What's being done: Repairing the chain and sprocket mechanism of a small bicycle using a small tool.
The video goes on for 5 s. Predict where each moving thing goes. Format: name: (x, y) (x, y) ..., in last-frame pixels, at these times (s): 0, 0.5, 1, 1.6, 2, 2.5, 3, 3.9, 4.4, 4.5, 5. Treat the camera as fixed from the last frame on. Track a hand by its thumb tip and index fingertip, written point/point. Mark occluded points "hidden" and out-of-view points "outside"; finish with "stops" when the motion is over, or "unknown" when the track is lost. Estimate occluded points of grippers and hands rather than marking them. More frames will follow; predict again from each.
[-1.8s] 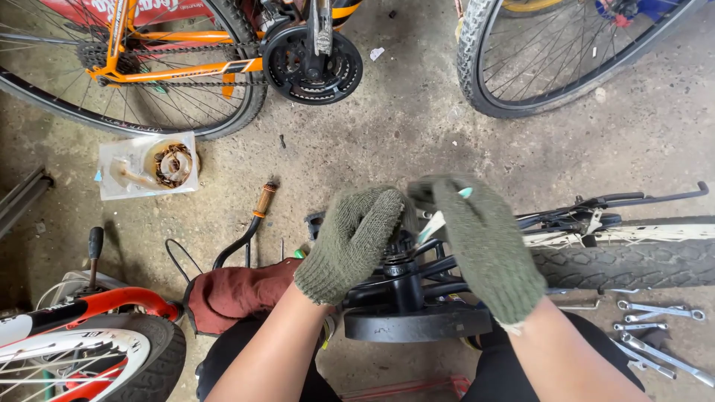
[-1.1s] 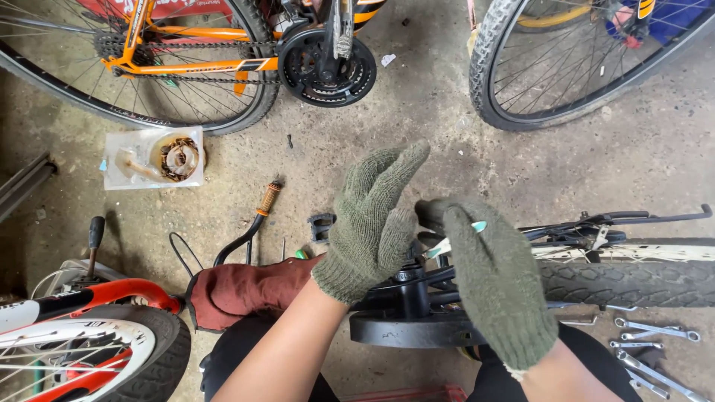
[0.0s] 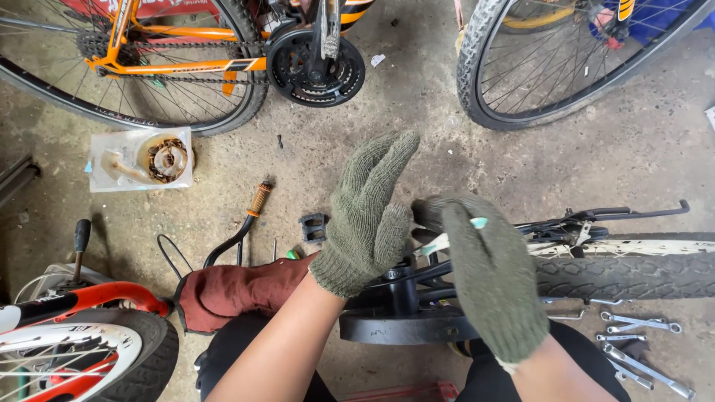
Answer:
white and green toothbrush: (445, 240) (423, 244) (437, 247) (443, 250) (449, 239) (426, 247) (412, 262) (417, 270) (419, 260) hidden hidden
black bicycle crank arm: hidden hidden (400, 258) (386, 236) stops
left hand: (410, 205)/(411, 141) (406, 219)/(410, 143) (401, 226)/(406, 137) (379, 208)/(383, 163) (364, 253)/(366, 231) (371, 246)/(371, 240) (377, 251)/(376, 244) (382, 248)/(380, 234) stops
right hand: (444, 217)/(431, 203) (425, 223)/(403, 210) (432, 222)/(418, 203) (432, 227)/(425, 208) (450, 203)/(439, 183) (453, 194)/(432, 199) (435, 217)/(421, 215) (437, 213)/(424, 212) (446, 193)/(429, 207) (443, 198)/(429, 211) (446, 210)/(425, 208)

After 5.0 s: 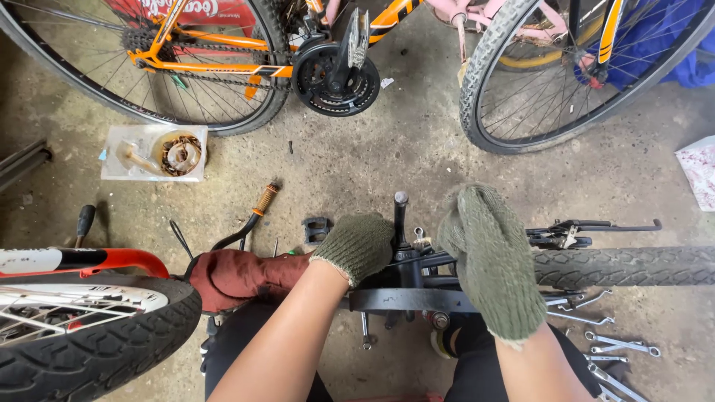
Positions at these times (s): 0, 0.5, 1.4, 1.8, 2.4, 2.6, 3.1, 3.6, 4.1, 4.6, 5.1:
white and green toothbrush: hidden hidden (424, 243) (436, 238) (443, 237) (447, 237) (444, 241) (466, 237) (462, 242) (430, 233) (368, 210)
left hand: (388, 245)/(381, 236) (388, 248)/(386, 227) (393, 242)/(386, 224) (389, 245)/(383, 235) (400, 228)/(406, 218) (399, 229)/(408, 214) (402, 227)/(419, 209) (372, 234)/(396, 217) (371, 243)/(377, 235) (385, 252)/(397, 239) (379, 243)/(385, 230)
right hand: (461, 197)/(442, 194) (430, 204)/(416, 204) (460, 198)/(456, 191) (474, 188)/(461, 185) (500, 193)/(478, 191) (500, 197)/(483, 193) (505, 208)/(492, 191) (484, 230)/(471, 212) (497, 257)/(484, 245) (443, 234)/(445, 224) (445, 181)/(445, 179)

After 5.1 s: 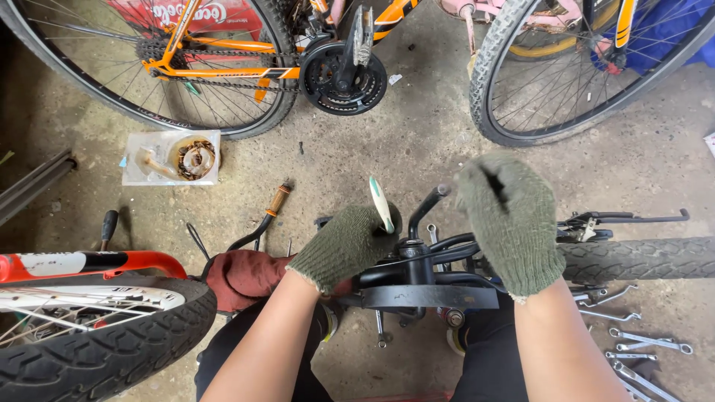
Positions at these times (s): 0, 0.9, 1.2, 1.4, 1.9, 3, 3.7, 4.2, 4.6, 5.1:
white and green toothbrush: (382, 209) (352, 197) (354, 201) (360, 204) (366, 209) (364, 209) (361, 210) (369, 215) (375, 211) (392, 226)
left hand: (394, 241)/(399, 228) (391, 225)/(382, 216) (389, 228)/(383, 218) (395, 229)/(387, 220) (401, 236)/(395, 227) (402, 237)/(393, 228) (397, 231)/(388, 226) (401, 235)/(392, 225) (400, 234)/(394, 226) (402, 247)/(404, 232)
right hand: (459, 177)/(459, 175) (418, 188)/(413, 181) (412, 189)/(409, 182) (410, 189)/(408, 181) (416, 191)/(414, 178) (405, 215)/(399, 213) (390, 203)/(399, 219) (405, 212)/(412, 221) (408, 216)/(412, 222) (403, 209)/(411, 224)

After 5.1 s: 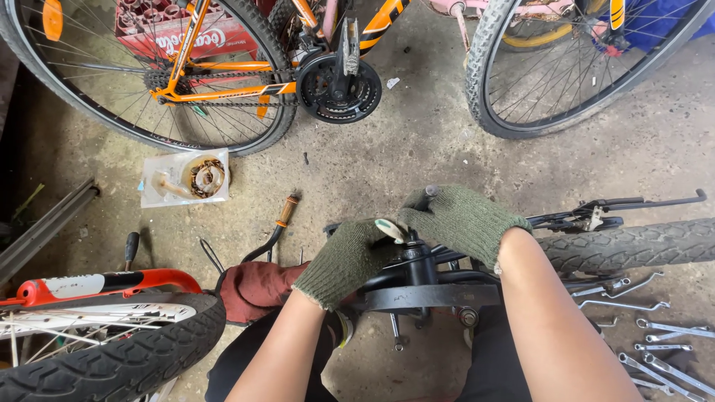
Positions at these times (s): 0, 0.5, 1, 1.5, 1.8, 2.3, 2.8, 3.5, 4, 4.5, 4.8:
white and green toothbrush: (391, 230) (405, 220) (410, 230) (426, 235) (437, 240) (447, 243) (441, 247) (454, 249) (444, 250) (443, 251) (453, 250)
left hand: (402, 250)/(404, 235) (398, 251)/(405, 235) (408, 250)/(414, 233) (410, 255)/(417, 237) (419, 252)/(423, 233) (415, 250)/(422, 240) (423, 252)/(427, 242) (385, 247)/(397, 226) (392, 236)/(399, 218) (402, 238)/(407, 220) (403, 243)/(401, 218)
right hand: (399, 213)/(409, 227) (400, 215)/(414, 230) (403, 220)/(411, 229) (406, 225)/(420, 223) (408, 221)/(416, 224) (448, 215)/(438, 198) (453, 254)/(441, 237) (482, 258)/(464, 252) (466, 256)/(454, 247) stops

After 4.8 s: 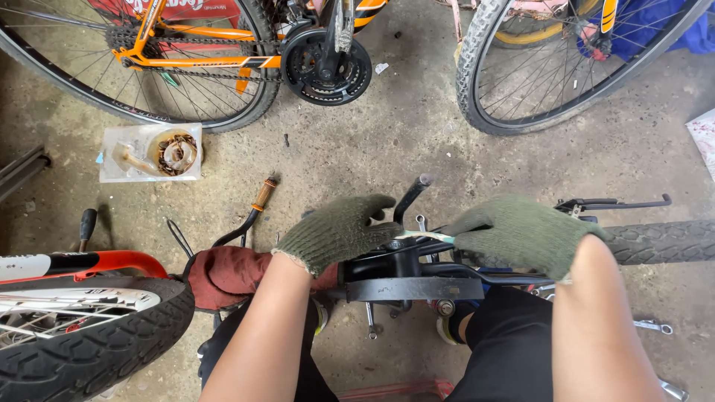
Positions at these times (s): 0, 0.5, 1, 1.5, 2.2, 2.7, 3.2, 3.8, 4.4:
white and green toothbrush: (444, 238) (449, 238) (446, 237) (457, 235) (447, 236) (452, 238) (434, 236) (445, 238) (422, 237)
left hand: (394, 228)/(391, 203) (399, 228)/(387, 194) (401, 229)/(380, 190) (414, 226)/(387, 190) (416, 228)/(392, 186) (426, 227)/(405, 188) (409, 227)/(385, 190) (403, 229)/(385, 191) (386, 230)/(374, 190)
right hand: (454, 242)/(446, 237) (460, 245)/(451, 241) (460, 247)/(449, 244) (468, 241)/(460, 236) (457, 242)/(448, 234) (464, 242)/(455, 237) (447, 240)/(436, 235) (455, 241)/(447, 235) (441, 239)/(432, 236)

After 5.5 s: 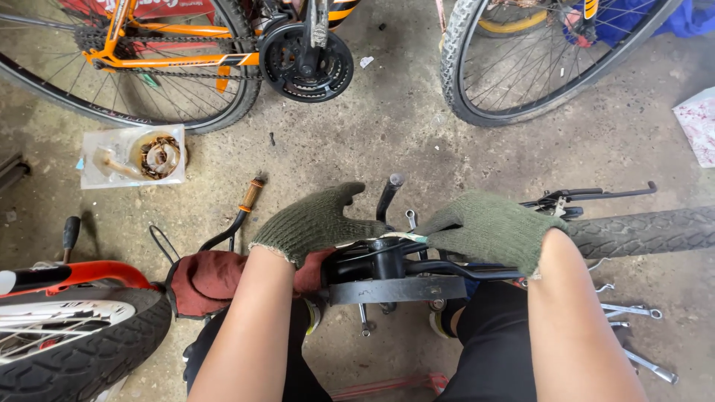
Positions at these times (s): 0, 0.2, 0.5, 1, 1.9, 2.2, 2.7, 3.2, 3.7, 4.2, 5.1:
black bicycle crank arm: (385, 199) (385, 199) (385, 199) (385, 199) (385, 199) (367, 203) (381, 200) (372, 200) (372, 202) (377, 194) (372, 209)
left hand: (379, 231)/(359, 188) (387, 228)/(363, 187) (372, 232)/(352, 188) (380, 231)/(363, 187) (381, 234)/(360, 190) (397, 228)/(379, 194) (391, 224)/(383, 203) (383, 224)/(383, 213) (367, 213)/(384, 197) (406, 187)/(416, 179) (384, 156)/(388, 190)
right hand: (430, 240)/(421, 234) (435, 244)/(426, 238) (420, 239)/(414, 233) (425, 241)/(417, 235) (423, 244)/(412, 239) (433, 246)/(425, 238) (431, 245)/(422, 239) (423, 247)/(415, 238) (432, 250)/(420, 242) (432, 246)/(421, 234) (415, 236)/(411, 229)

